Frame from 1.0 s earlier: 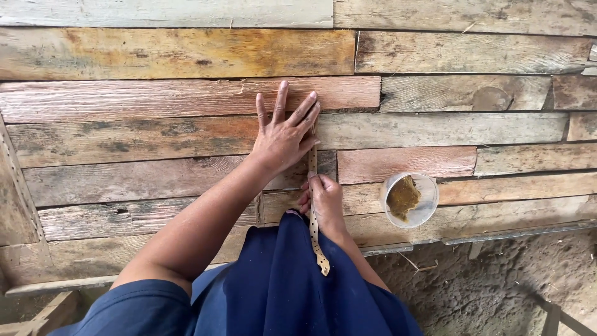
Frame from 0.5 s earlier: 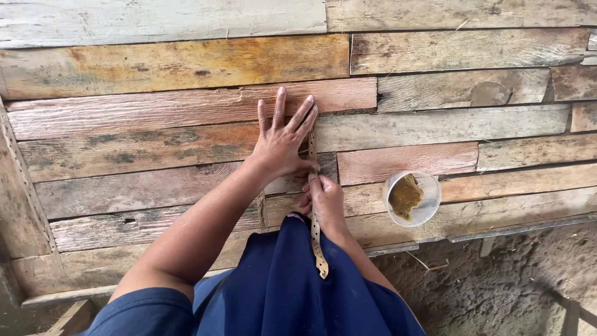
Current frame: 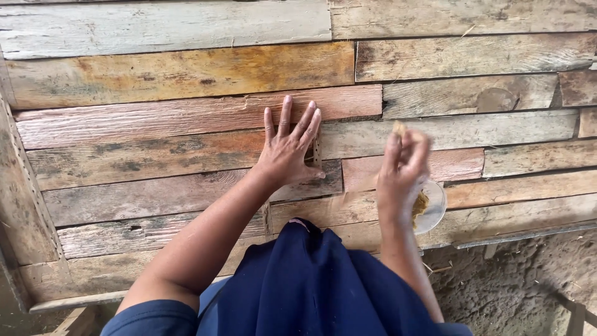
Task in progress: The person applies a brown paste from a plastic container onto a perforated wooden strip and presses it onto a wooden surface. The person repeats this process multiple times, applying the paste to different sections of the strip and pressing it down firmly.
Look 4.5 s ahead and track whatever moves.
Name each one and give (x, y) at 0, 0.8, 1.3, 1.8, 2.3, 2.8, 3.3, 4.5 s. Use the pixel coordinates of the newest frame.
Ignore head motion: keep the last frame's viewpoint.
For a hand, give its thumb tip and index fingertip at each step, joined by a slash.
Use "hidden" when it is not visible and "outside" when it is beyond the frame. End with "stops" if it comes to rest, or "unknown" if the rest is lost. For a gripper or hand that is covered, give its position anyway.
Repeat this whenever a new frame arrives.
perforated tan strip: (371, 177) (367, 113) (363, 107) (364, 92) (345, 114) (335, 157) (355, 220) (414, 220)
left hand: (321, 177)/(318, 113) (321, 178)/(304, 109) (321, 175)/(298, 107) (322, 177)/(296, 107) (288, 161)/(292, 104) (332, 164)/(333, 152) (349, 177)/(346, 180) (421, 183)/(418, 182)
right hand: (385, 137)/(384, 135) (315, 83)/(320, 80) (317, 63)/(318, 64) (329, 45)/(320, 46) (300, 112)/(307, 110) (335, 154)/(338, 158) (348, 219)/(344, 214) (416, 196)/(444, 158)

